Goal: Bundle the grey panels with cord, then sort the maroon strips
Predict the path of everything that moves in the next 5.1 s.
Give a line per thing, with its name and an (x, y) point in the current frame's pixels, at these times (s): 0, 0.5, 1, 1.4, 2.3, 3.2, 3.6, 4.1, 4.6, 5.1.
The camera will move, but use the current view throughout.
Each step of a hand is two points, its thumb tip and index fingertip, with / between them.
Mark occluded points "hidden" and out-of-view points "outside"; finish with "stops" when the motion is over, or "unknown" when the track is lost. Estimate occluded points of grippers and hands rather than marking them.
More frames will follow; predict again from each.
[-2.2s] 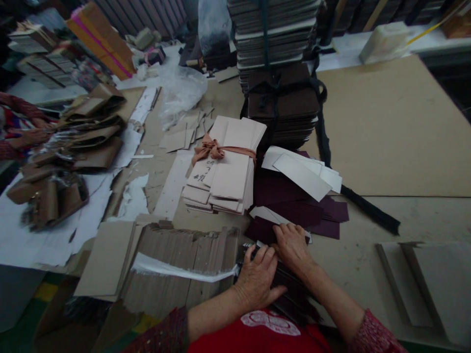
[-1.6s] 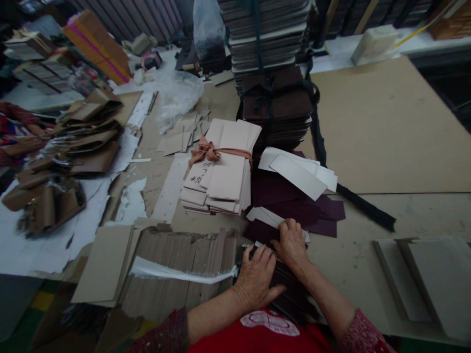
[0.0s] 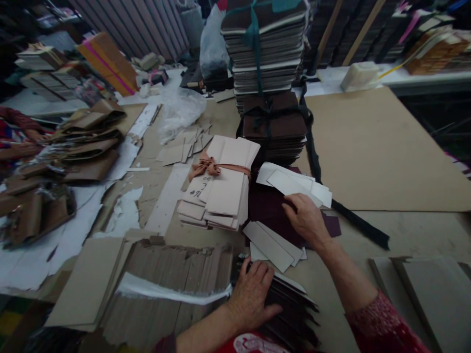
stack of maroon strips: (283, 312) (282, 311) (281, 312) (281, 312) (282, 306) (282, 307) (278, 303) stops
white-backed maroon strip: (294, 188) (294, 193) (294, 193) (294, 193) (294, 193) (294, 193) (294, 193) (280, 243) (264, 248) hidden
grey-backed maroon strip: (269, 246) (259, 247) hidden hidden hidden hidden hidden hidden hidden hidden
grey-backed maroon strip: (283, 243) (283, 243) (254, 249) (253, 249) hidden hidden hidden hidden hidden hidden
grey-backed maroon strip: hidden hidden hidden hidden (271, 233) (268, 256) hidden hidden hidden hidden
left hand: (285, 313)/(276, 272) (284, 311)/(276, 273) (283, 311)/(275, 273) (283, 311)/(274, 270) (284, 311)/(275, 273) (282, 309)/(275, 269) (284, 315)/(276, 261) (282, 315)/(275, 264) (279, 314)/(274, 264) (284, 318)/(277, 257)
right hand: (285, 207)/(283, 201) (273, 254)/(276, 244) (272, 248)/(276, 234) (267, 253)/(270, 246) (281, 237)/(287, 221) (283, 265)/(279, 261) (286, 270)/(278, 263) (280, 237)/(284, 222) (277, 255)/(270, 249) (289, 264)/(275, 261)

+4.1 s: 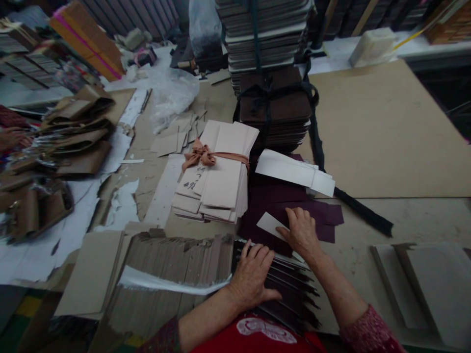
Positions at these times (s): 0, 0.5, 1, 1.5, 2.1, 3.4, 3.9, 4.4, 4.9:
white-backed maroon strip: (281, 231) (265, 237) hidden hidden hidden hidden hidden hidden hidden
maroon strip: hidden hidden (310, 231) (310, 231) (310, 231) (306, 229) (311, 239) (298, 246) (288, 248)
left hand: (283, 300)/(275, 253) (279, 299)/(275, 253) (284, 303)/(278, 246) (283, 302)/(276, 250) (279, 302)/(279, 249) (285, 300)/(284, 254) (284, 300)/(287, 253) (281, 300)/(285, 252) (282, 301)/(281, 252)
right hand: (280, 226)/(285, 211) (277, 243)/(271, 238) (290, 253)/(276, 250) (288, 245)/(288, 241) (301, 260)/(288, 261) (306, 230)/(306, 220) (315, 242)/(317, 241) (307, 251)/(309, 246) (282, 235)/(277, 240)

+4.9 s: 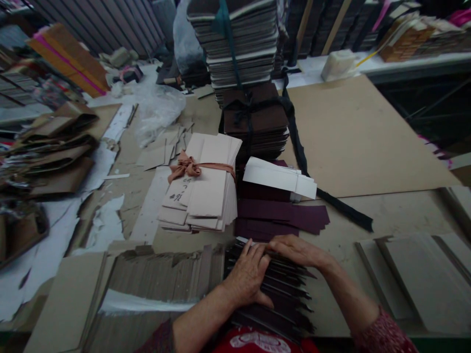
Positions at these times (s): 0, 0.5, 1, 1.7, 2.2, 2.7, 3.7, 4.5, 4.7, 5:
maroon strip: (305, 217) (306, 219) (304, 225) (294, 245) (279, 249) hidden hidden hidden hidden hidden
maroon strip: hidden hidden hidden (305, 222) (305, 222) (297, 230) hidden hidden hidden hidden
white-backed maroon strip: hidden hidden hidden hidden hidden hidden (272, 177) (272, 177) (273, 181) (270, 200)
left hand: (277, 308)/(273, 257) (279, 307)/(273, 252) (279, 308)/(273, 252) (278, 307)/(272, 252) (277, 306)/(270, 252) (278, 307)/(271, 247) stops
right hand: (272, 240)/(269, 245) (278, 215)/(283, 209) (276, 222)/(278, 217) (309, 252)/(301, 243) (286, 243)/(278, 242) (307, 237)/(302, 219) (272, 223)/(269, 221) (272, 216)/(271, 208) (270, 218)/(272, 207) (270, 224)/(274, 217)

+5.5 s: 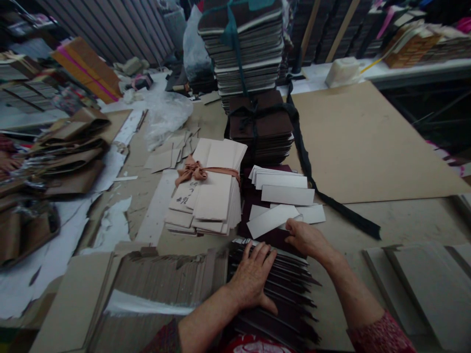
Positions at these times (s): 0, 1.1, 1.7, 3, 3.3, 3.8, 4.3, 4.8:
stack of maroon strips: (274, 297) (274, 295) (274, 295) (274, 291) (274, 290) (272, 285) (272, 289) (271, 289)
white-backed maroon strip: (287, 195) (291, 222) (293, 235) hidden hidden hidden hidden hidden
left hand: (282, 314)/(276, 252) (283, 314)/(277, 251) (281, 313)/(277, 251) (280, 312)/(274, 253) (269, 266)/(269, 240) (285, 277)/(280, 241) (288, 276)/(276, 242) (292, 284)/(281, 247)
right hand: (289, 235)/(288, 229) (288, 212)/(284, 190) (292, 232)/(292, 205) (277, 249)/(277, 235) (275, 255)/(276, 239) (277, 258)/(281, 250) (334, 246)/(314, 245) (301, 228)/(300, 224)

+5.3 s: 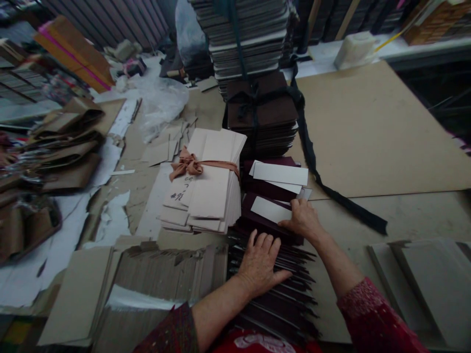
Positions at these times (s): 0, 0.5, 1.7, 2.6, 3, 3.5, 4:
right hand: (281, 221)/(291, 206) (281, 227)/(285, 219) (295, 248)/(278, 242) (291, 240)/(270, 213) (290, 239)/(275, 213) (285, 219)/(275, 211) (294, 202)/(288, 200)

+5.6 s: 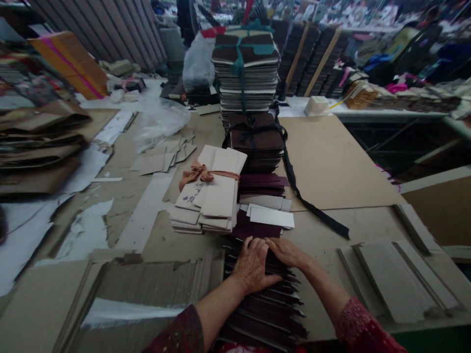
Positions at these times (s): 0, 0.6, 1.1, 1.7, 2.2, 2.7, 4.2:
stack of maroon strips: (263, 296) (269, 297) (265, 289) (266, 287) (280, 285) (277, 274) (272, 272)
left hand: (282, 281)/(272, 245) (271, 291)/(265, 268) unknown
right hand: (267, 240)/(264, 249) (266, 244)/(263, 247) (269, 241)/(267, 249) (259, 236)/(267, 248) (298, 250)/(303, 266) (313, 259)/(309, 275) (297, 270)/(302, 257)

